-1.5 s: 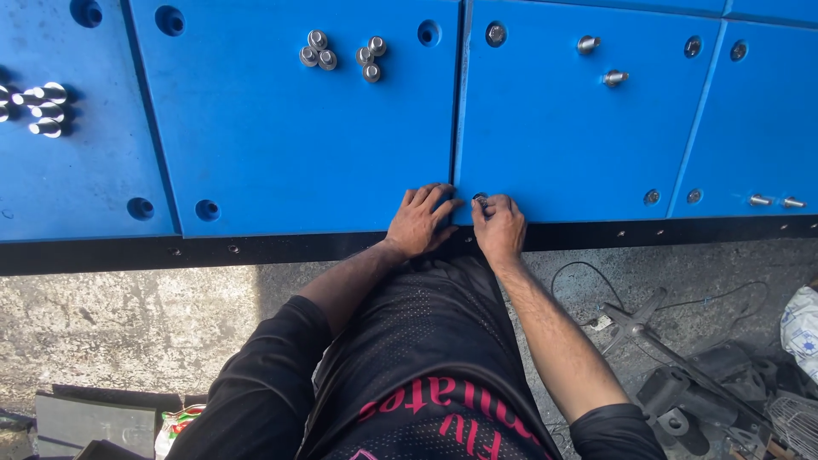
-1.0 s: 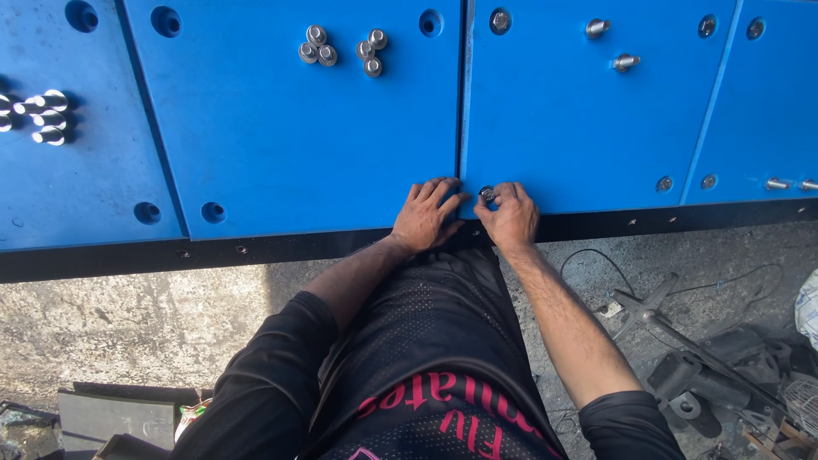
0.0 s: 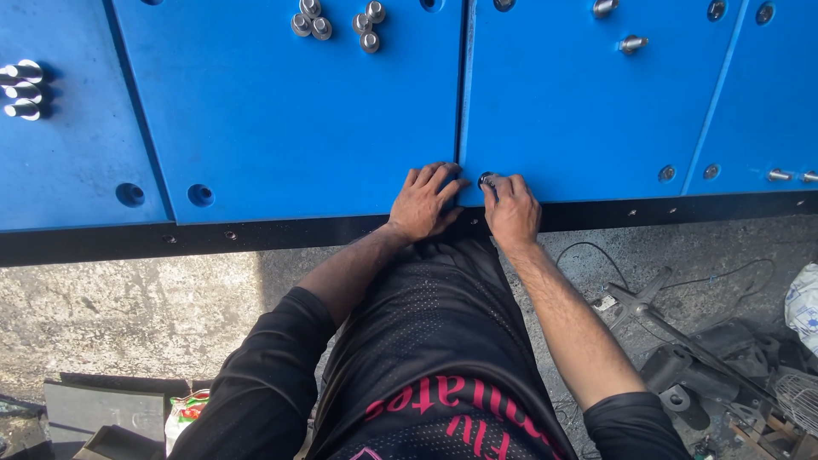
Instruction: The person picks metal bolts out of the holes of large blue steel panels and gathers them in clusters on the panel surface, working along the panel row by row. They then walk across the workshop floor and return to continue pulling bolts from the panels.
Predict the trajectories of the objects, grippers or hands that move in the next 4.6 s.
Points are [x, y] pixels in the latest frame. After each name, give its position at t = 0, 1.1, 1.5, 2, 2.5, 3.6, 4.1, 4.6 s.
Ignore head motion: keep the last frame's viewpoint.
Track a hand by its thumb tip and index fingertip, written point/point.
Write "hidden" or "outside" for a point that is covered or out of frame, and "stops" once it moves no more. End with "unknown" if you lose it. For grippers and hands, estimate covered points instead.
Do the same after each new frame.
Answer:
silver hex bolt: [487, 183] [488, 181] [485, 183] [487, 179] [487, 180] [487, 181] [488, 182] [521, 177]
right hand: [483, 188]/[493, 180] [479, 186]/[496, 182] [481, 192]/[500, 187] [485, 178]/[501, 191] [482, 186]/[502, 184] [479, 184]/[496, 181] [488, 186]/[501, 173] [520, 189]/[531, 175]

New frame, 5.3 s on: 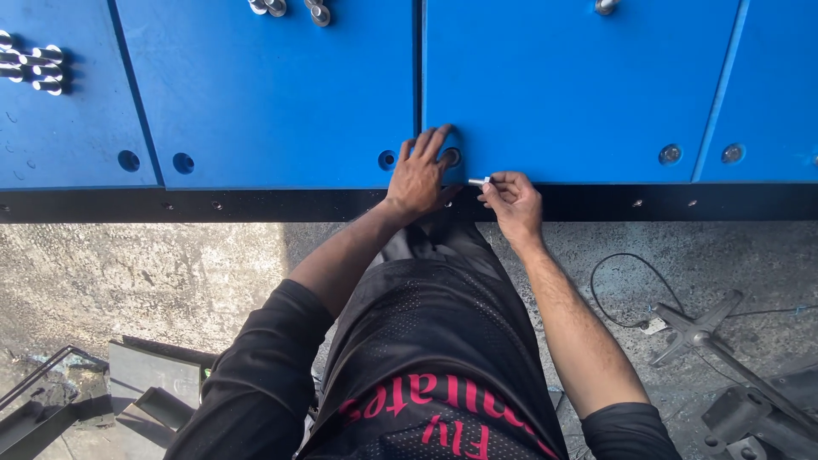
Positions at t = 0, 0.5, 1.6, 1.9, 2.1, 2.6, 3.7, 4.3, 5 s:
silver hex bolt: [481, 183] [459, 199] [443, 190] [428, 188] [425, 191] [449, 154] stops
left hand: [459, 187]/[451, 153] [449, 216]/[439, 203] [437, 191]/[442, 195] [425, 189]/[429, 187] [424, 190]/[427, 191] [404, 180]/[407, 188] stops
right hand: [486, 185]/[493, 178] [473, 200]/[469, 192] [447, 198]/[446, 184] [431, 199]/[433, 180] [425, 204]/[431, 183] [448, 164]/[458, 146] [452, 163]/[461, 153] stops

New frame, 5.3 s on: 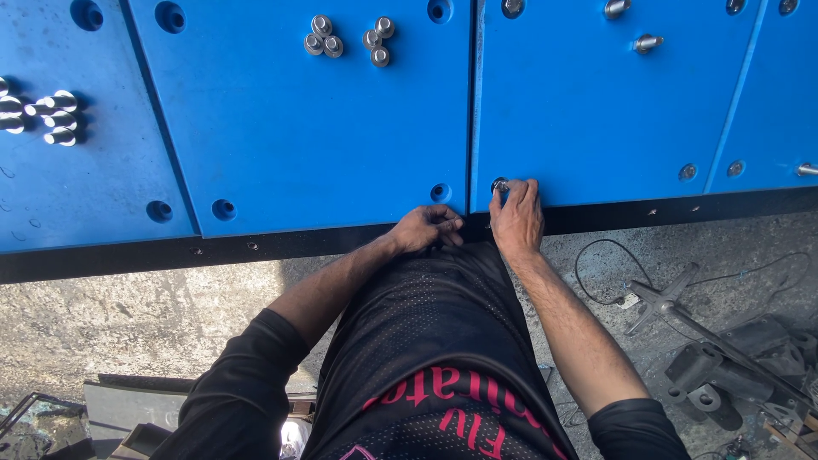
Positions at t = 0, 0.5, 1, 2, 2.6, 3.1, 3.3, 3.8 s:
left hand: [459, 221]/[459, 226] [460, 223]/[460, 227] [459, 223]/[459, 227] [457, 225]/[458, 230] [460, 224]/[460, 228] [466, 221]/[459, 224] [469, 217]/[459, 219] [493, 260]/[483, 252]
right hand: [494, 195]/[511, 188] [496, 182]/[512, 192] [495, 180]/[514, 195] [496, 191]/[513, 188] [491, 188]/[510, 184] [534, 178]/[548, 175] [554, 164]/[562, 166] [534, 294]/[533, 297]

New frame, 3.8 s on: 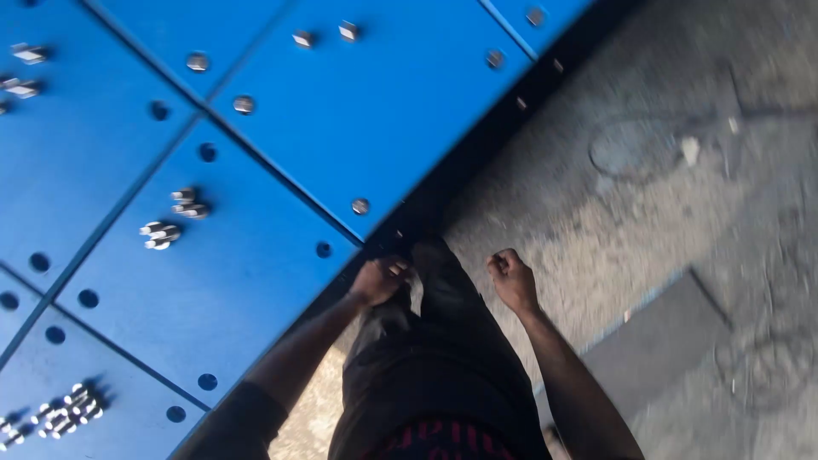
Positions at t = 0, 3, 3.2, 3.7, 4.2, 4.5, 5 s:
left hand: [414, 273]/[410, 271] outside outside outside outside outside outside
right hand: [488, 264]/[496, 265] outside outside outside outside outside outside

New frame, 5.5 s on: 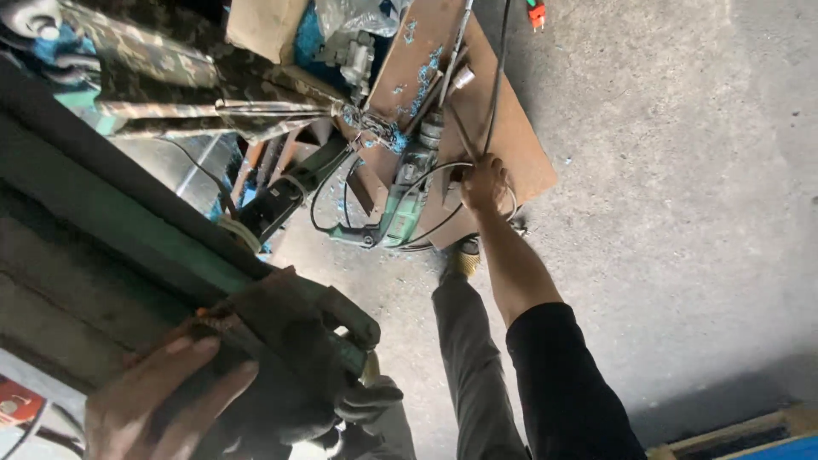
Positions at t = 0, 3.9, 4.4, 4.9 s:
long-handled socket wrench: [465, 138] outside outside outside
left hand: [251, 418]/[242, 371] outside outside outside
right hand: [470, 174]/[485, 165] outside outside outside

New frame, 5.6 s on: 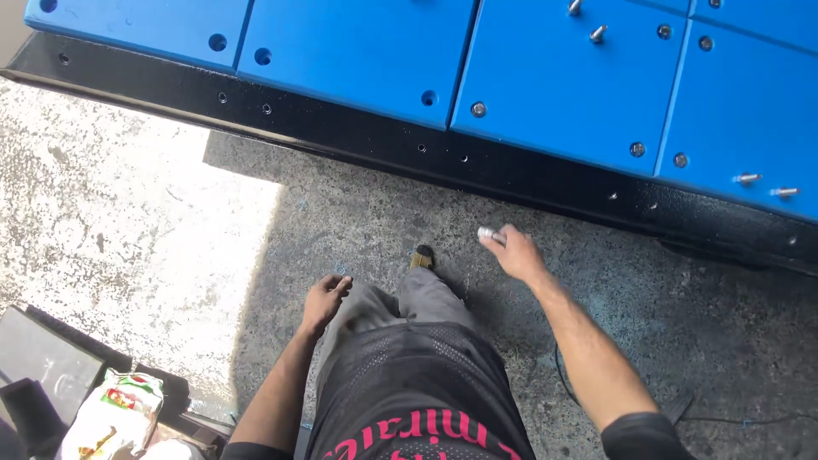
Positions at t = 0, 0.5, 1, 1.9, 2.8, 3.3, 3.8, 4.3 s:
long-handled socket wrench: [509, 245] [537, 144] [543, 106] [454, 158] [506, 69] [459, 113] [445, 99] [545, 77]
left hand: [348, 279]/[349, 284] [402, 156]/[397, 162] [414, 122]/[411, 128] [439, 169]/[435, 192] [521, 42]/[525, 42] [444, 98]/[440, 104] [428, 84]/[430, 96] [525, 80]/[539, 74]
right hand: [484, 242]/[498, 243] [486, 124]/[505, 124] [485, 129]/[489, 127] [473, 113]/[465, 130] [475, 117]/[482, 117] [476, 111]/[478, 130] [472, 98]/[482, 120] [482, 119]/[486, 119]

